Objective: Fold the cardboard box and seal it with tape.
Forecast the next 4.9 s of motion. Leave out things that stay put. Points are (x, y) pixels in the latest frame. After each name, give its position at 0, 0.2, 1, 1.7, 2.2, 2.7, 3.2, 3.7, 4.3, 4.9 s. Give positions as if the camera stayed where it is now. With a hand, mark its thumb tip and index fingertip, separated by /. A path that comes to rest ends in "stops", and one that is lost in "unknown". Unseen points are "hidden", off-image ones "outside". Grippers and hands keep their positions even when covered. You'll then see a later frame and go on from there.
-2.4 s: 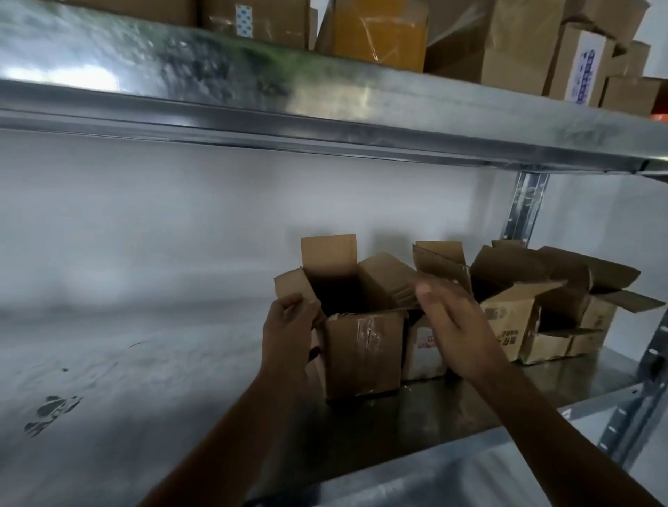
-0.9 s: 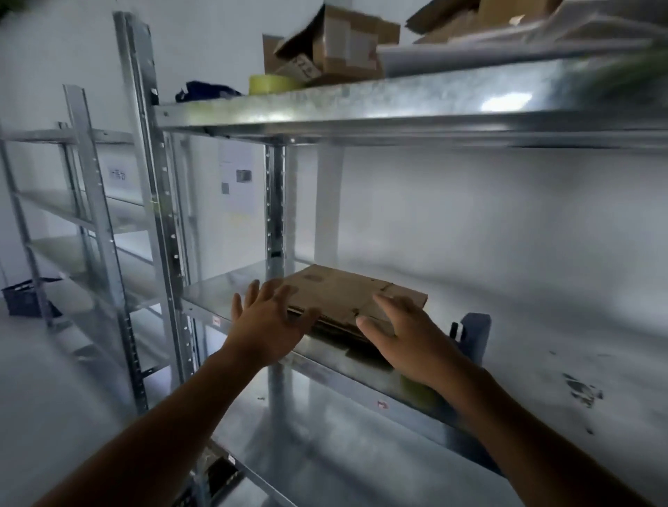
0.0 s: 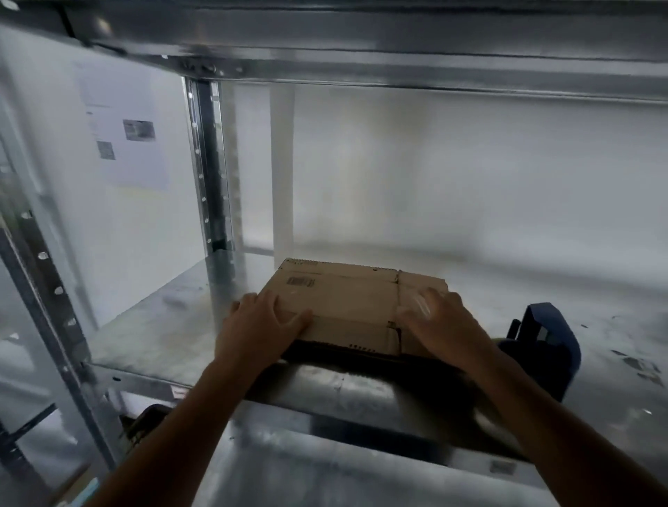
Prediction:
brown cardboard box with barcode: (350, 305) (344, 307) (377, 286) outside outside outside outside outside outside outside
blue tape dispenser: (541, 350) (541, 350) (541, 350) (541, 350) (541, 350) (541, 350) (541, 350) (541, 350) (541, 350) (567, 344)
left hand: (311, 311)/(280, 304) (304, 311)/(277, 299) (279, 246)/(288, 261) outside outside outside outside outside outside (620, 321)/(573, 301)
right hand: (399, 311)/(413, 295) (400, 306)/(409, 292) (463, 281)/(478, 254) outside outside outside outside outside outside outside

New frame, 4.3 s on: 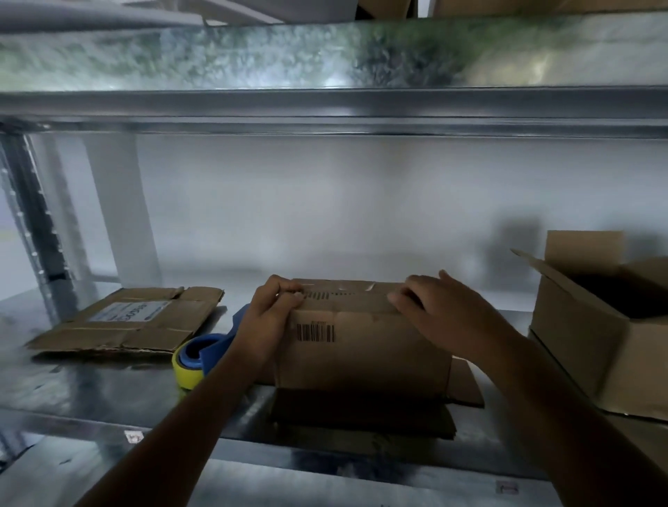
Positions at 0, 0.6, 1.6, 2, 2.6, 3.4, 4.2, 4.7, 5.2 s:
brown cardboard box with barcode: (362, 343) (348, 346) (335, 346) (343, 346) stops
blue tape dispenser: (211, 351) (241, 330) (214, 282) (276, 279) (302, 275) (299, 275) (295, 277) (302, 277) (303, 281)
left hand: (300, 291)/(305, 292) (247, 306)/(242, 294) (206, 288)/(206, 247) (266, 292)/(286, 241) (307, 280)/(315, 243) (296, 281)/(306, 244) (293, 283)/(302, 245) (300, 283)/(316, 239) (302, 288)/(319, 243)
right hand: (394, 291)/(396, 305) (299, 314)/(308, 282) (300, 293)/(305, 277) (356, 262)/(350, 249) (358, 274)/(351, 255) (345, 266)/(333, 262) (348, 273)/(342, 267) (355, 270)/(351, 274) (416, 270)/(412, 275)

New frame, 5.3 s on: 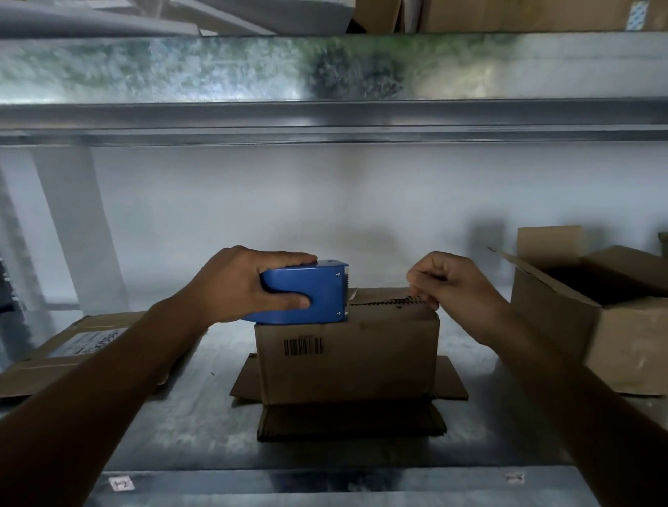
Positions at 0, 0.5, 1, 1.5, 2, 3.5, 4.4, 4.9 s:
brown cardboard box with barcode: (348, 355) (348, 355) (348, 355) (348, 355) (348, 355) (347, 355) (334, 354) (322, 359)
blue tape dispenser: (300, 293) (297, 291) (299, 290) (299, 290) (303, 294) (291, 267) (209, 278) (197, 274)
left hand: (303, 302)/(315, 255) (305, 300)/(314, 254) (305, 299)/(318, 248) (303, 300)/(317, 254) (316, 303)/(322, 251) (321, 244)/(312, 253) (244, 255)/(235, 266) (226, 243)/(220, 258)
right hand: (413, 276)/(410, 283) (451, 282)/(448, 289) (438, 287)/(447, 292) (432, 300)/(441, 305) (427, 303)/(425, 299) (351, 331)/(358, 282) (306, 332)/(321, 289) (264, 336)/(270, 290)

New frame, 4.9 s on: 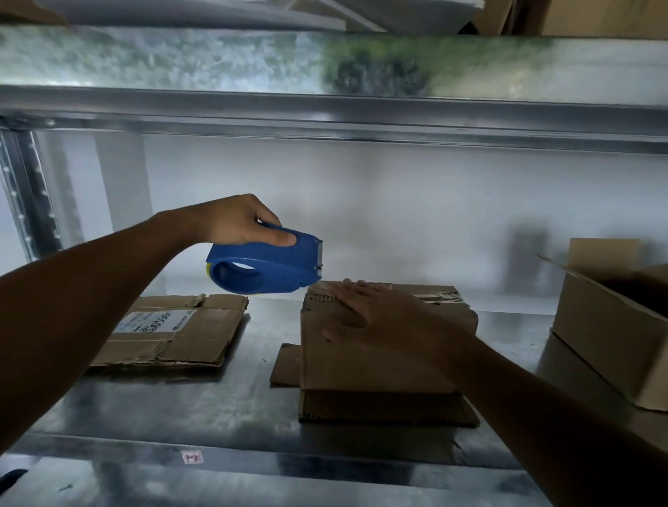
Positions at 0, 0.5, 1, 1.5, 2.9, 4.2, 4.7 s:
brown cardboard box with barcode: (381, 353) (379, 355) (375, 353) (362, 346) (366, 351) (389, 347) (380, 348)
blue tape dispenser: (265, 262) (240, 268) (245, 286) (216, 275) (230, 339) (231, 286) (269, 300)
left hand: (296, 234)/(286, 248) (276, 246)/(266, 257) (282, 269)/(266, 277) (250, 251)/(236, 265) (272, 333)/(236, 311) (254, 265)/(236, 266) (284, 290)/(283, 269)
right hand: (328, 327)/(328, 283) (332, 330)/(330, 285) (326, 322)/(327, 287) (305, 321)/(300, 280) (302, 314)/(303, 282) (356, 308)/(337, 274) (372, 330)/(357, 299)

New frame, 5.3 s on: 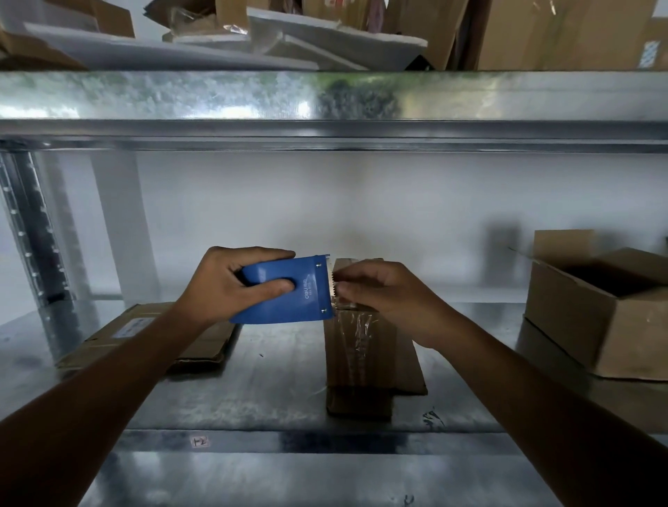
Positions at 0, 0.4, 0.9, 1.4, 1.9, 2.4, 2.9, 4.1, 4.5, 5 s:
blue tape dispenser: (285, 290) (296, 295) (311, 293) (310, 296) (310, 296) (307, 296) (293, 286) (288, 272) (239, 284) (230, 298)
left hand: (287, 283)/(290, 254) (299, 288)/(304, 253) (304, 289)/(314, 248) (307, 289)/(313, 249) (306, 287)/(312, 247) (303, 283)/(309, 247) (297, 270)/(307, 243) (298, 260)/(303, 240) (245, 265)/(260, 254) (245, 275)/(251, 270)
right hand: (340, 288)/(332, 277) (352, 292)/(347, 291) (353, 279)/(338, 267) (348, 297)/(334, 285) (352, 299)/(343, 294) (352, 303)/(347, 300) (355, 282)/(354, 289) (383, 272)/(383, 279) (404, 292)/(405, 297) (392, 301)/(391, 305)

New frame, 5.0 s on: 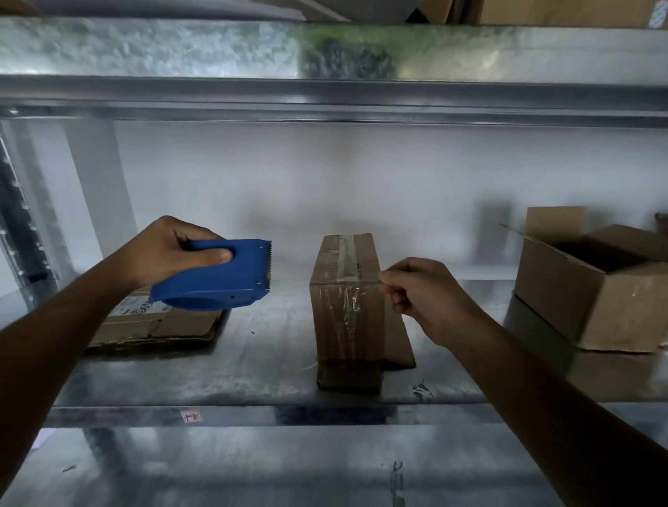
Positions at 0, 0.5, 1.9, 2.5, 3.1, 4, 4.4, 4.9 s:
brown cardboard box with barcode: (350, 306) (350, 306) (343, 292) (351, 306) (347, 306) (346, 305) (347, 303) (359, 316)
blue tape dispenser: (216, 275) (225, 283) (235, 276) (228, 279) (236, 276) (246, 308) (260, 281) (259, 294)
left hand: (231, 251)/(237, 246) (236, 264)/(246, 260) (249, 255)/(253, 253) (245, 257)/(249, 255) (253, 256)/(253, 249) (267, 287)/(245, 281) (273, 258)/(257, 255) (268, 268)/(250, 265)
right hand: (382, 277)/(381, 281) (382, 279)/(380, 285) (327, 277)/(317, 253) (326, 283)/(317, 258) (321, 286)/(314, 265) (326, 293)/(318, 269) (321, 292)/(315, 288) (345, 290)/(335, 263)

